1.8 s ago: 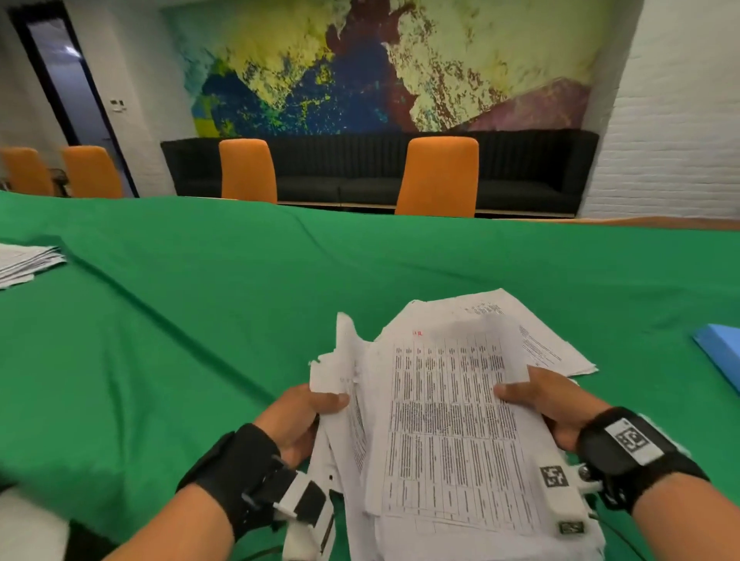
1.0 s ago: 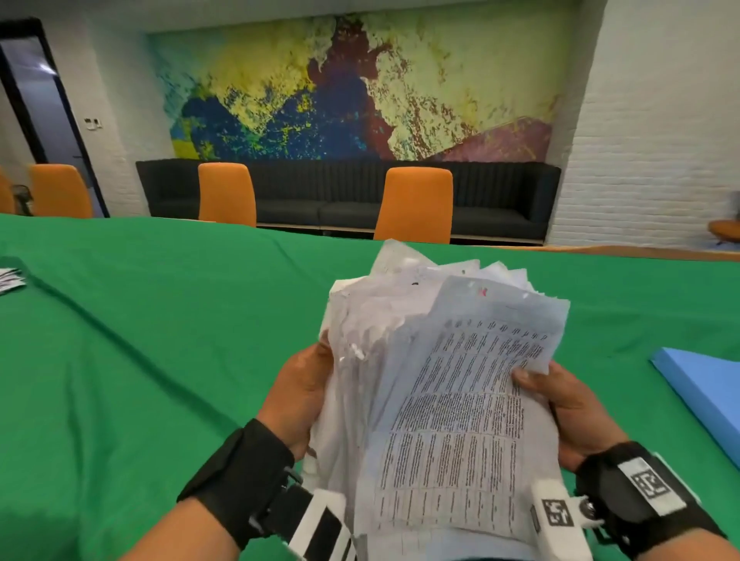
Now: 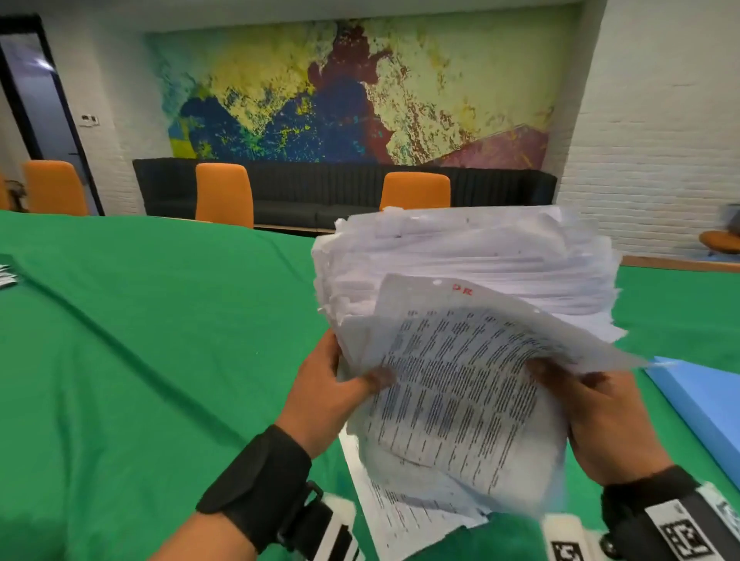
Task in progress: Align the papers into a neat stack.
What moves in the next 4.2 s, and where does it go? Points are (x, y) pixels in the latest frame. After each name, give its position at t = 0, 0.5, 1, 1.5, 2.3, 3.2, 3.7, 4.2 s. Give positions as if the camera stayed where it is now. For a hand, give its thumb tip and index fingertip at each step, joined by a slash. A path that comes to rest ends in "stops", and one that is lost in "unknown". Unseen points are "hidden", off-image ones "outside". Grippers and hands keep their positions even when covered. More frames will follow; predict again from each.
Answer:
thick stack of printed papers: (462, 364) (493, 374) (477, 394) (617, 462) (620, 473) (614, 445) (676, 410) (498, 432)
loose sheets with handwriting: hidden hidden hidden (428, 396) (443, 407) (396, 320) (408, 445) (355, 434)
left hand: (394, 378)/(372, 328) (426, 349)/(393, 290) (425, 390)/(394, 350) (388, 374)/(369, 369) (419, 387)/(393, 393) (386, 319)/(425, 282) (418, 404)/(411, 381) (365, 422)/(345, 405)
right hand: (530, 369)/(523, 341) (545, 382)/(547, 348) (524, 428)/(518, 396) (679, 487)/(658, 451) (677, 493)/(660, 456) (679, 461)/(666, 421) outside (559, 446)/(538, 412)

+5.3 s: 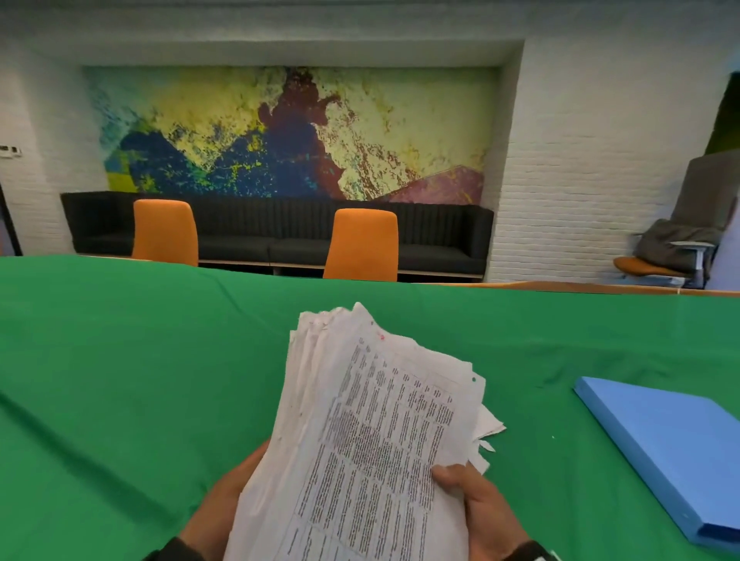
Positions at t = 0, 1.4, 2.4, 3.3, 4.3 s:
thick stack of printed papers: (370, 445) (535, 490) (536, 497) (538, 501) (559, 372)
loose printed sheets with torn edge: hidden (358, 507) (297, 474) (426, 409) (366, 437)
left hand: (303, 446)/(303, 443) (335, 467)/(293, 432) (257, 439)/(254, 391) (370, 387)/(368, 380) (347, 433)/(344, 432)
right hand: (424, 485)/(404, 442) (575, 488)/(565, 463) (580, 493)/(568, 465) (581, 490)/(570, 465) (621, 375)/(598, 342)

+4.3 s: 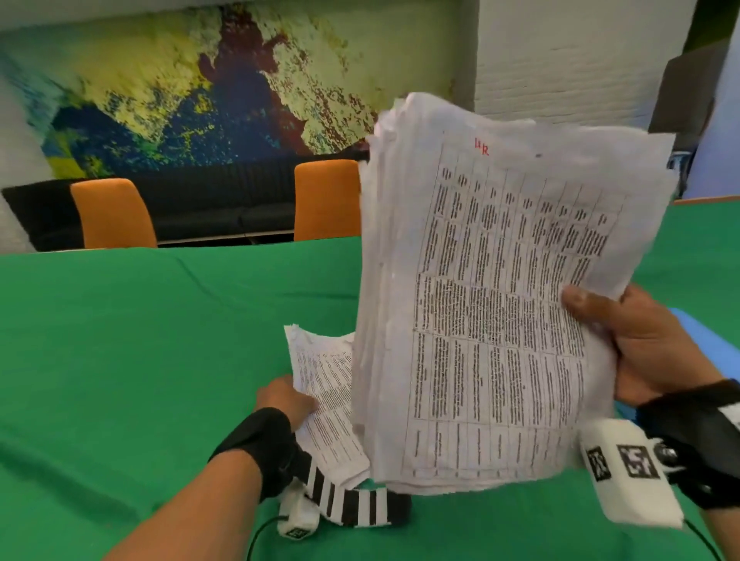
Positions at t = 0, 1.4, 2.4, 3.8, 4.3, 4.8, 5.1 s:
thick stack of printed papers: (503, 307) (415, 398) (332, 405) hidden (273, 427) (271, 438) (273, 449)
left hand: (310, 397)/(308, 396) (332, 368)/(350, 364) (255, 417)/(212, 344) unknown
right hand: (565, 301)/(541, 268) (454, 372)/(446, 348) (370, 425)/(387, 350) unknown

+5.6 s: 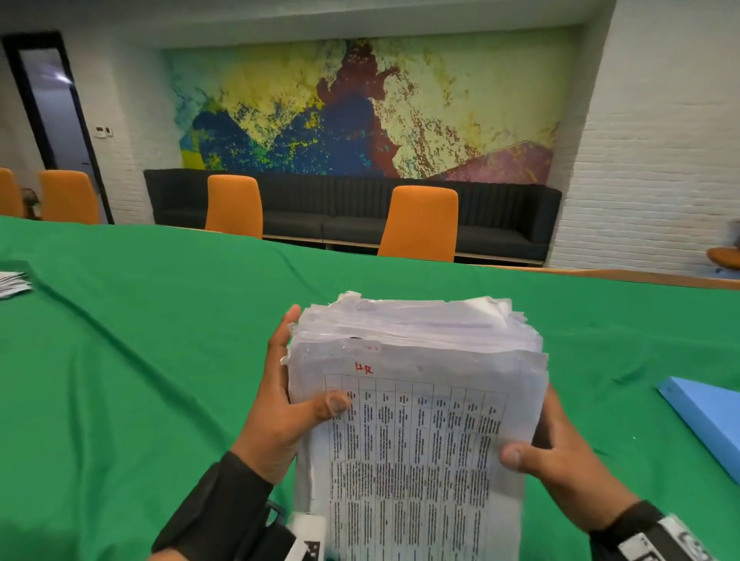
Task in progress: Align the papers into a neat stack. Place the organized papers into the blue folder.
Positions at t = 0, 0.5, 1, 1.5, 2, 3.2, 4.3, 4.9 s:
thick stack of printed papers: (416, 440) (409, 440) (413, 443) (418, 411) (407, 415) (302, 428) (302, 428) (249, 460)
blue folder: (708, 416) (708, 416) (708, 416) (708, 416) (708, 416) (708, 416) hidden (475, 471)
left hand: (354, 412)/(310, 312) (338, 416)/(343, 364) (333, 393)/(324, 313) (360, 414)/(336, 352) (354, 406)/(326, 375) unknown
right hand: (500, 470)/(493, 358) (467, 444)/(456, 397) (471, 455)/(462, 411) (474, 425)/(473, 373) (460, 425)/(456, 406) unknown

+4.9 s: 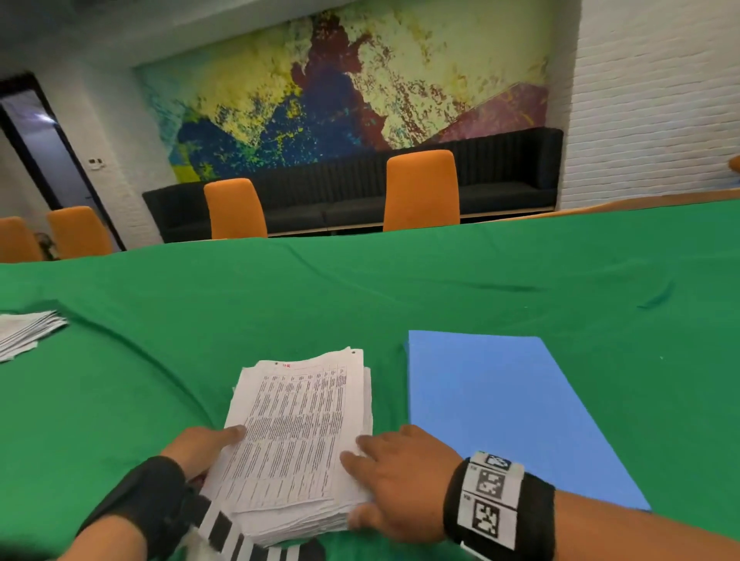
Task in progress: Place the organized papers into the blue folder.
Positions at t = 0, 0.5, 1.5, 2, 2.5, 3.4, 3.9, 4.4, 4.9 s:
thick stack of printed papers: (295, 440) (294, 439) (588, 392) outside (634, 395) (526, 457) (474, 487) hidden hidden
blue folder: (509, 411) (509, 411) (509, 411) (490, 410) (447, 425) (476, 419) (471, 415) (586, 354) outside
left hand: (248, 428)/(234, 453) (257, 428)/(261, 427) (517, 425)/(477, 340) (428, 463)/(457, 400) (367, 445)/(392, 385) (454, 516)/(447, 425) (412, 412)/(394, 423) (522, 362)/(517, 355) outside/(717, 369)
right hand: (350, 516)/(353, 460) (340, 523)/(360, 485) (648, 402)/(624, 361) outside (698, 417)/(661, 389) (561, 357)/(556, 385) (542, 413)/(550, 397) (722, 394)/(705, 387) outside

